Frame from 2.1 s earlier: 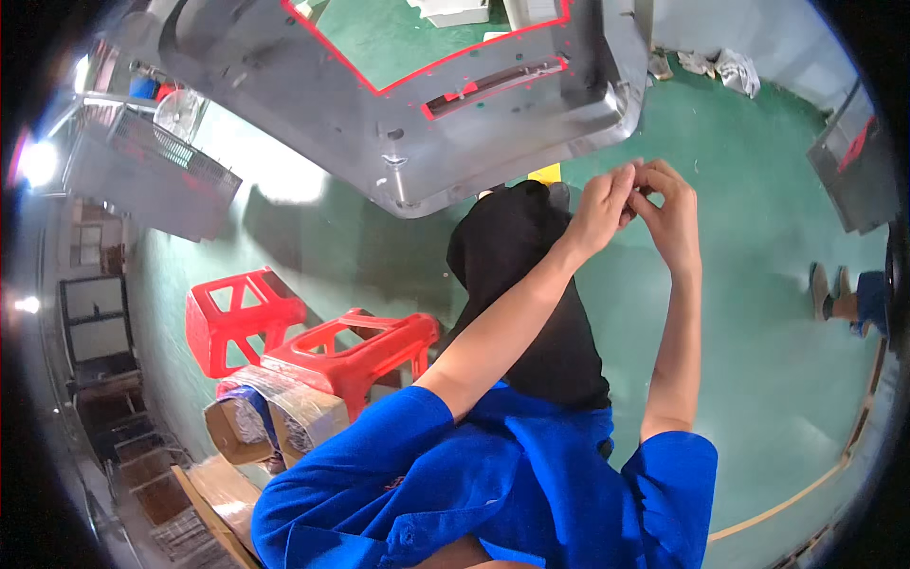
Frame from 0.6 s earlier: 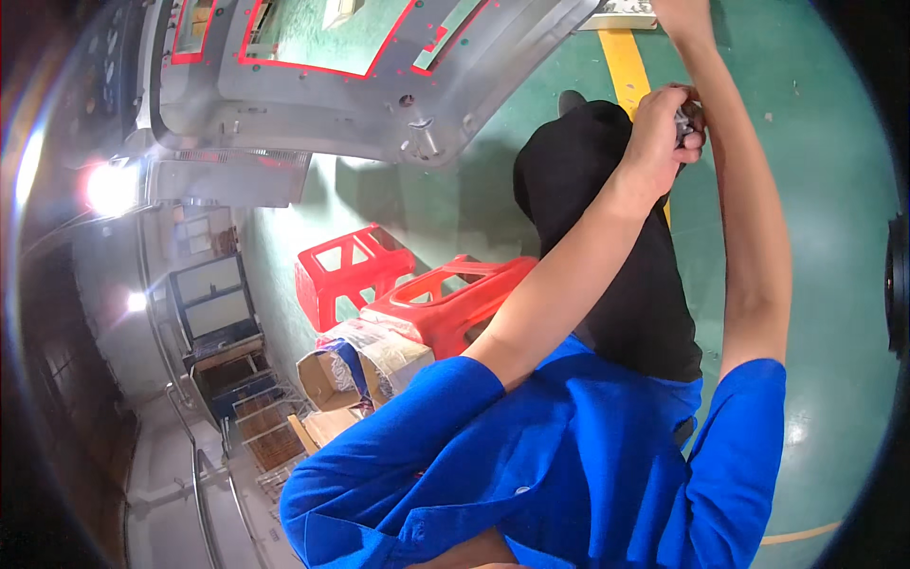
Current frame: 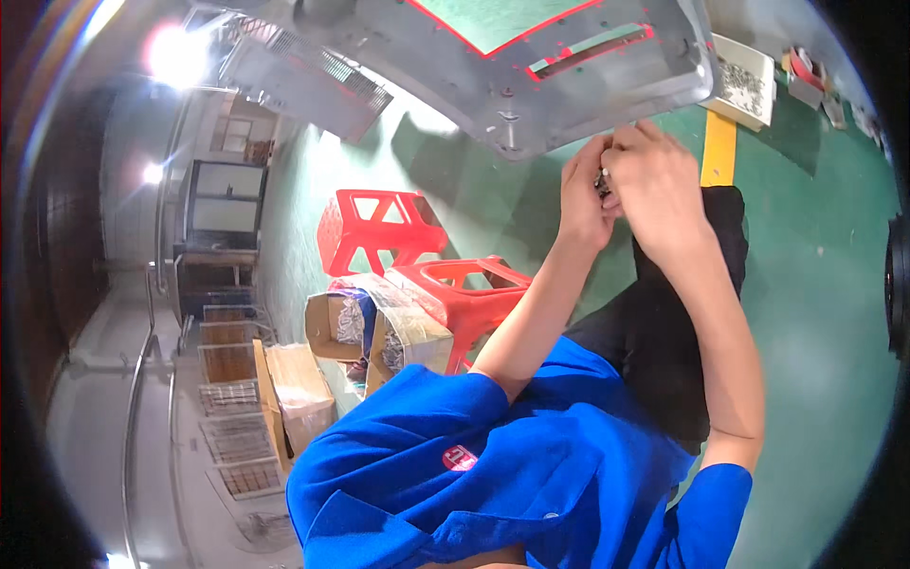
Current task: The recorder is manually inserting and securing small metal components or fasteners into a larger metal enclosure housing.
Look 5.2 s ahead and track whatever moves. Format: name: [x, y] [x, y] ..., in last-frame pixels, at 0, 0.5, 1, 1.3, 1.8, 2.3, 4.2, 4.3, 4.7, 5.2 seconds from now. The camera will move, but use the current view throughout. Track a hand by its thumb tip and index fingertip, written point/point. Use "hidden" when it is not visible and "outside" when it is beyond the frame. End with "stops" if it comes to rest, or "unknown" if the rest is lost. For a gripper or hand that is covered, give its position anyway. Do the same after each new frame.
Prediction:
grey metal housing with red-edged window: [512, 57] [554, 64] [478, 74] [476, 66] [454, 74] [423, 60] [373, 51] stops
handful of small metal fasteners: [604, 182] hidden hidden hidden hidden hidden [810, 256] [808, 255] [800, 241] hidden
left hand: [592, 140]/[617, 140] [538, 168]/[538, 163] [543, 169]/[550, 169] [561, 171]/[572, 162] [563, 168]/[562, 168] [535, 172]/[537, 171] [826, 241]/[831, 201] [824, 240]/[829, 199] [813, 224]/[817, 182] [819, 219]/[826, 189]
right hand: [624, 179]/[619, 167] [544, 195]/[540, 193] [554, 198]/[559, 197] [582, 173]/[585, 174] [574, 170]/[580, 169] [547, 173]/[557, 174] [858, 231]/[864, 235] [855, 228]/[861, 232] [839, 206]/[847, 207] [847, 200]/[852, 198]

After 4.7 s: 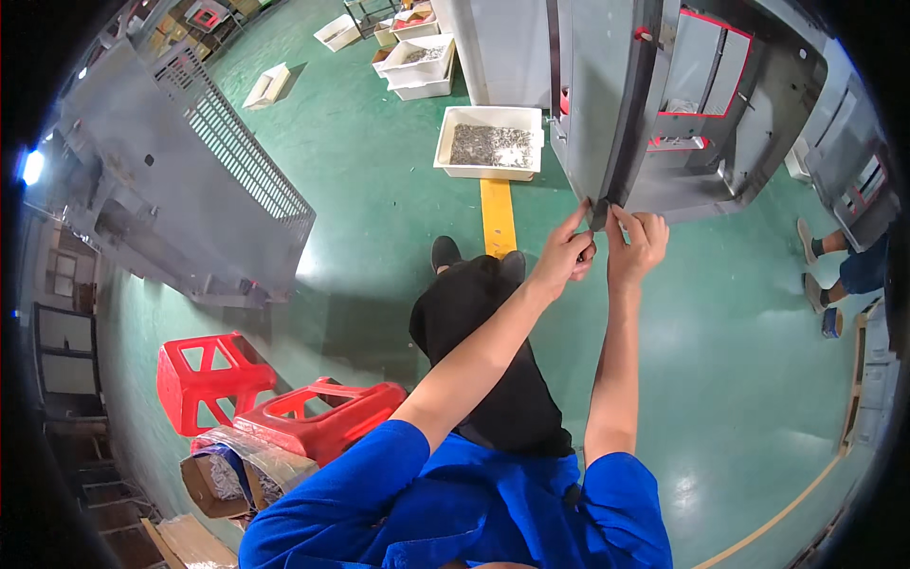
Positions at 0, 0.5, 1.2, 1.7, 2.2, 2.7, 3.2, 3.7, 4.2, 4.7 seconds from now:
grey metal housing with red-edged window: [675, 92] [691, 57] [680, 34] [598, 27] [467, 38] [492, 37] [586, 9] [558, 33] [484, 47] [429, 77]
left hand: [590, 238]/[587, 202] [595, 231]/[597, 203] [583, 229]/[586, 201] [592, 240]/[598, 215] [586, 283]/[580, 233] [584, 281]/[580, 231] [532, 208]/[557, 196] [533, 220]/[563, 217] [573, 238]/[586, 223] [572, 225]/[581, 211]
right hand: [611, 211]/[618, 210] [618, 203]/[622, 199] [597, 246]/[597, 246] [601, 249]/[589, 236] unknown

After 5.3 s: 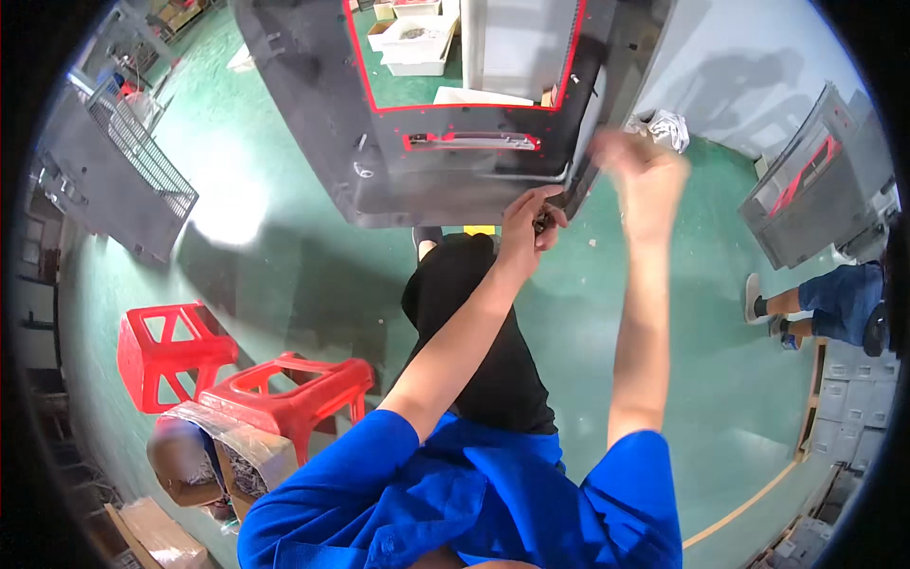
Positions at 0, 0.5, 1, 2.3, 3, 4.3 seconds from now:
grey metal housing with red-edged window: [462, 71] [448, 30] [421, 27] [362, 11] [230, 136] [230, 136]
handful of small metal fasteners: [542, 222] hidden hidden hidden hidden [554, 236]
left hand: [545, 194]/[564, 191] [525, 189]/[547, 185] [501, 188]/[533, 186] [543, 157]/[546, 139] [535, 178]/[550, 178] [558, 219]/[569, 212]
right hand: [617, 146]/[615, 137] [547, 219]/[545, 207] [529, 212]/[526, 206] outside [545, 195]/[540, 184] [788, 143]/[799, 137]

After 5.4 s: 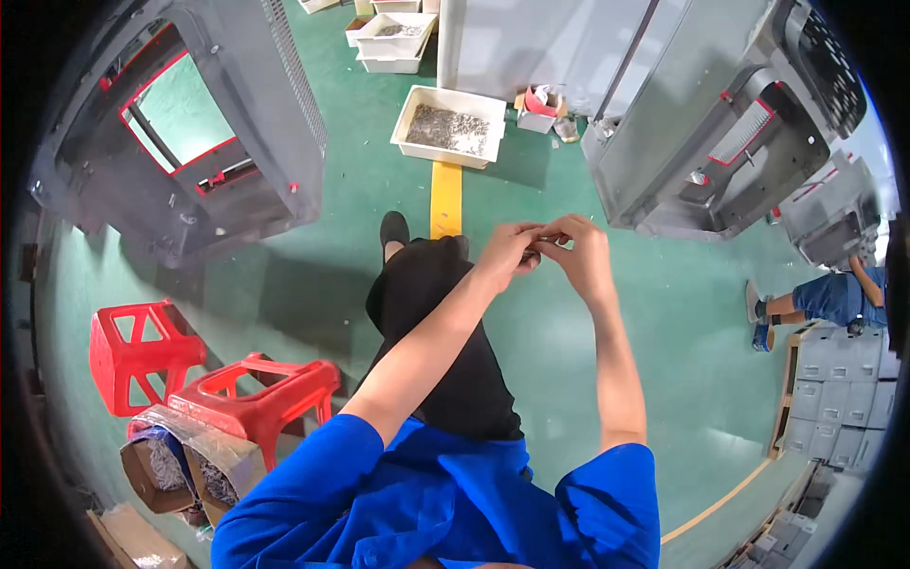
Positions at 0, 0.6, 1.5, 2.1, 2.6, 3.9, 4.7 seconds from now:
grey metal housing with red-edged window: [725, 128] [725, 128] [672, 128] [660, 101] [662, 71] [662, 71] [543, 35]
handful of small metal fasteners: [529, 252] [531, 251] [533, 245] [522, 235] [520, 238] [497, 247] hidden
left hand: [539, 233]/[552, 235] [534, 235]/[546, 233] [537, 225]/[546, 230] [520, 206]/[533, 213] [515, 202]/[523, 227] [501, 209]/[497, 248] [511, 198]/[517, 214]
right hand: [545, 245]/[547, 233] [619, 227]/[621, 223] [599, 218]/[597, 221] [544, 196]/[548, 188] [531, 216]/[537, 208] [524, 206]/[522, 198] outside

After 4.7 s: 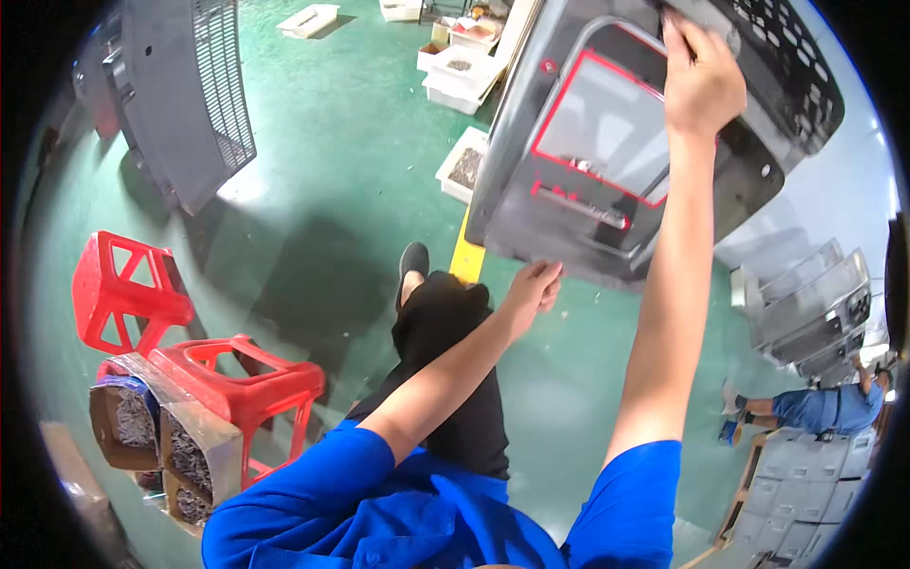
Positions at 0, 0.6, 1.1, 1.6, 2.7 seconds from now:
grey metal housing with red-edged window: [633, 135] [580, 163] [560, 140] [547, 127] [494, 106]
left hand: [563, 265]/[564, 280] [553, 275]/[546, 295] [537, 301]/[542, 300] [529, 301]/[532, 296] [514, 274]/[516, 266]
right hand: [673, 28]/[681, 22] [555, 294]/[557, 288] [598, 336]/[601, 334] [718, 256]/[731, 257] [678, 196]/[682, 192]

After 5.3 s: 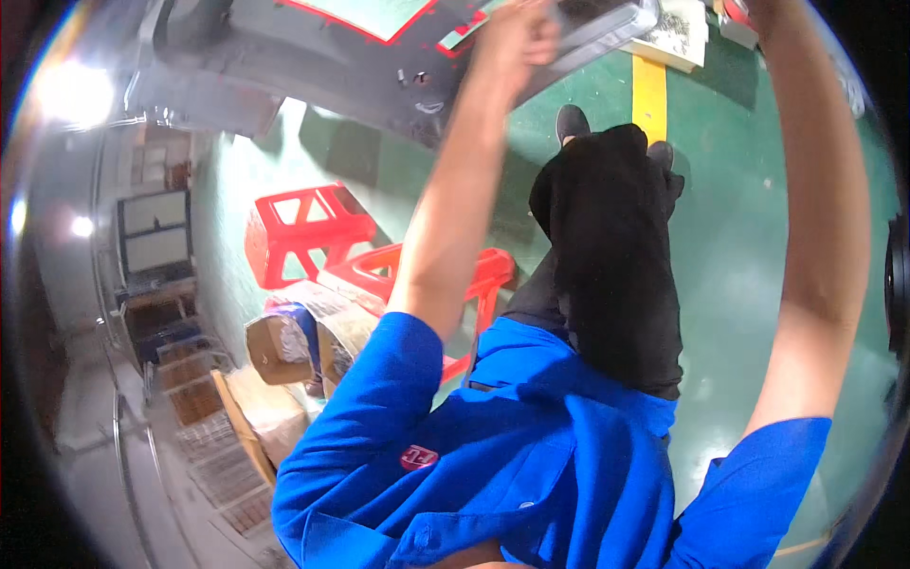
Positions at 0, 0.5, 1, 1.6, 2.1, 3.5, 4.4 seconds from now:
grey metal housing with red-edged window: [377, 50] [333, 16] [309, 48] [307, 37] [319, 34] [202, 63] [202, 63]
handful of small metal fasteners: hidden [477, 62] [492, 75] [494, 66] [481, 62] [729, 145] [736, 174]
left hand: [547, 12]/[561, 6] [475, 45]/[488, 37] [467, 39]/[492, 41] [477, 41]/[501, 46] [476, 36]/[493, 42] [737, 96]/[758, 125] [745, 158]/[755, 155]

